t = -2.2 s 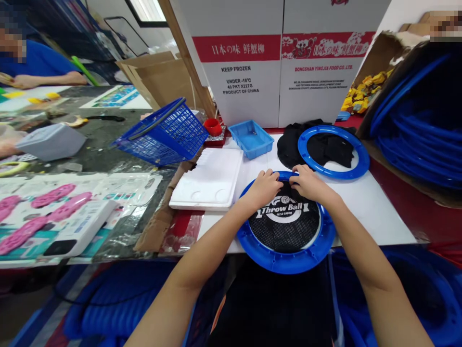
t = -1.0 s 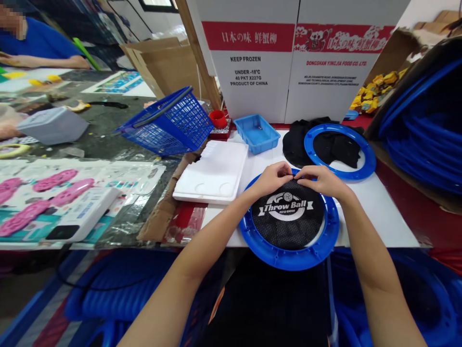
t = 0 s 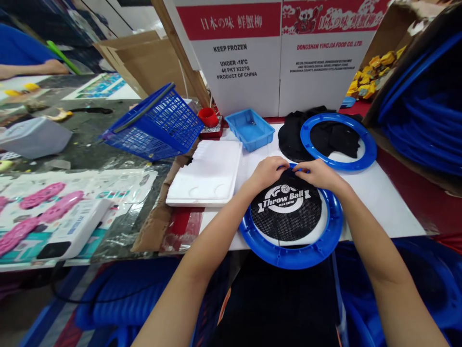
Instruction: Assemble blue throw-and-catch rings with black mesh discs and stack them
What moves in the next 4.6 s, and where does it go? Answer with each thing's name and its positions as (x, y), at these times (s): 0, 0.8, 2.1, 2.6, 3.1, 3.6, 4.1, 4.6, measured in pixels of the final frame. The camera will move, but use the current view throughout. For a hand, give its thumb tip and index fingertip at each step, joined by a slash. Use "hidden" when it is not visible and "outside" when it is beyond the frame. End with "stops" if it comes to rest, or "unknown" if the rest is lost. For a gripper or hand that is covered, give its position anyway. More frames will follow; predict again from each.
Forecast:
blue plastic ring: (291, 215) (291, 216) (286, 202) (285, 204) (286, 204) (286, 203) (298, 224) (292, 234)
black mesh disc with Throw Ball logo: (286, 205) (286, 204) (286, 195) (286, 198) (286, 199) (286, 198) (293, 220) (290, 228)
left hand: (285, 168)/(290, 169) (285, 169)/(292, 171) (293, 224)/(293, 218) (296, 234)/(298, 227) (287, 238)/(294, 239) (288, 239)/(292, 241) (270, 224)/(283, 215) (285, 193)/(286, 190)
right hand: (297, 173)/(292, 172) (301, 173)/(292, 171) (304, 218)/(293, 214) (300, 227)/(295, 227) (300, 237)/(295, 239) (302, 238)/(294, 241) (308, 256)/(296, 262) (291, 194)/(287, 194)

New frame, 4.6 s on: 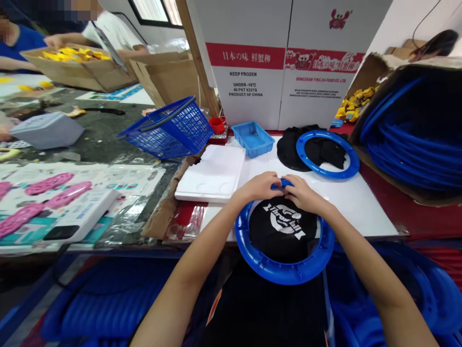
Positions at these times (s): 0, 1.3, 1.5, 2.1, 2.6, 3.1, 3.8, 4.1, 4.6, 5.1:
blue plastic ring: (285, 230) (283, 231) (283, 231) (279, 222) (288, 230) (288, 250) stops
black mesh disc with Throw Ball logo: (284, 225) (282, 221) (283, 222) (279, 215) (287, 222) (290, 241) stops
left hand: (281, 193)/(281, 191) (274, 184)/(277, 183) (274, 183)/(278, 183) (273, 182)/(275, 181) (264, 209)/(265, 197) (303, 211)/(302, 210) (300, 198)/(299, 195) stops
right hand: (286, 195)/(282, 195) (280, 182)/(279, 182) (281, 183)/(279, 182) (301, 201)/(305, 201) (310, 212)/(309, 213) (307, 208)/(306, 207) (302, 198)/(302, 196) stops

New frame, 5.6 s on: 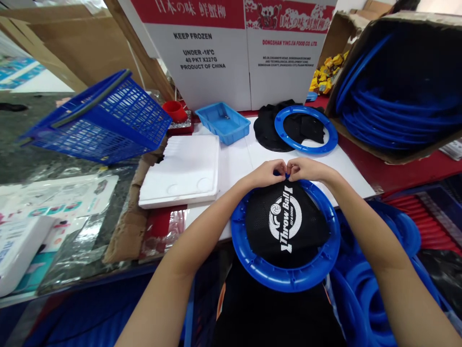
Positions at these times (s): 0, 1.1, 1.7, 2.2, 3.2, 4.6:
blue plastic ring: (285, 232) (296, 214) (300, 224) stops
black mesh disc with Throw Ball logo: (286, 223) (297, 209) (299, 213) stops
left hand: (284, 178)/(286, 175) (286, 193)/(284, 178) (283, 177)/(282, 177) (283, 174)/(283, 175) (282, 173)/(282, 174) (286, 180)/(284, 181)
right hand: (290, 180)/(290, 175) (294, 189)/(290, 177) (297, 176)/(298, 175) (296, 173)/(297, 176) (289, 173)/(290, 176) (320, 209)/(322, 207)

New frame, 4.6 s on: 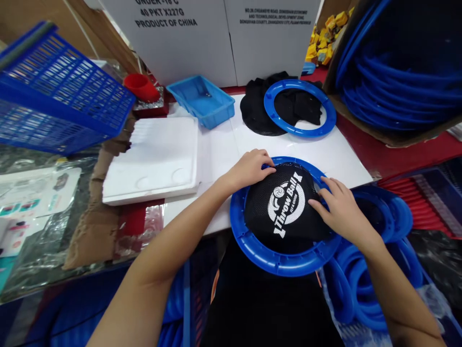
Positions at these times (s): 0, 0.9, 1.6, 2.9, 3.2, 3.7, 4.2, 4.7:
left hand: (275, 169)/(274, 170) (259, 168)/(261, 171) (258, 166)/(262, 168) (264, 161)/(261, 164) (265, 161)/(261, 165) (266, 160)/(263, 164) (270, 177)/(279, 176) (278, 169)/(273, 168)
right hand: (312, 200)/(315, 197) (303, 182)/(308, 182) (305, 180)/(306, 179) (288, 171)/(290, 171) (288, 171)/(290, 171) (287, 172)/(291, 172) (299, 187)/(299, 180) (314, 176)/(313, 175)

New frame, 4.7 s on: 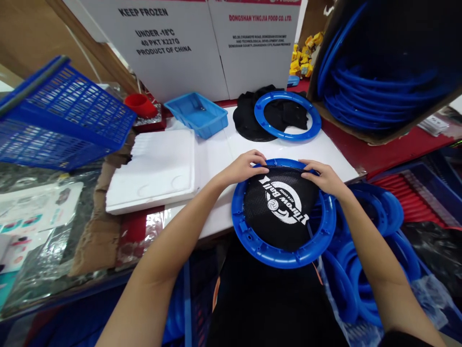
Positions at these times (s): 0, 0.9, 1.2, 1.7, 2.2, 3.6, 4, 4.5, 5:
left hand: (270, 170)/(266, 170) (272, 165)/(267, 169) (271, 166)/(265, 170) (274, 171)/(273, 169) (271, 184)/(274, 180) (269, 170)/(270, 170) (271, 167)/(271, 167) (271, 168)/(272, 169) (278, 170)/(279, 170)
right hand: (303, 174)/(303, 174) (306, 169)/(306, 172) (307, 170)/(308, 173) (305, 170)/(306, 172) (289, 182)/(283, 179) (290, 169)/(289, 171) (294, 170)/(296, 172) (295, 169)/(298, 172) (292, 168)/(292, 172)

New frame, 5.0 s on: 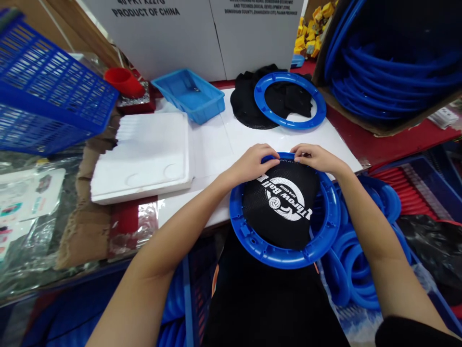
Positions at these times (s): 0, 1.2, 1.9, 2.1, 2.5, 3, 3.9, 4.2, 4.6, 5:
blue plastic ring: (285, 210) (276, 214) (275, 213) (275, 210) (265, 190) (265, 200) (282, 201) (284, 198) (284, 196) (283, 193)
black mesh disc with Throw Ball logo: (282, 202) (273, 205) (271, 205) (272, 201) (263, 183) (264, 195) (282, 198) (284, 194) (284, 192) (283, 189)
left hand: (279, 161)/(280, 161) (270, 157)/(270, 160) (270, 158)/(269, 160) (271, 162)/(271, 162) (242, 151)/(233, 155) (269, 175)/(269, 162) (267, 178)/(263, 168) (261, 162)/(259, 162) (260, 153)/(263, 154) (261, 151)/(264, 153)
right hand: (294, 159)/(294, 163) (276, 157)/(279, 162) (276, 158)/(278, 163) (281, 153)/(280, 156) (288, 185)/(296, 185) (285, 185)/(286, 180) (295, 168)/(302, 166) (301, 161)/(305, 162) (303, 153)/(304, 156) (302, 150)/(303, 153)

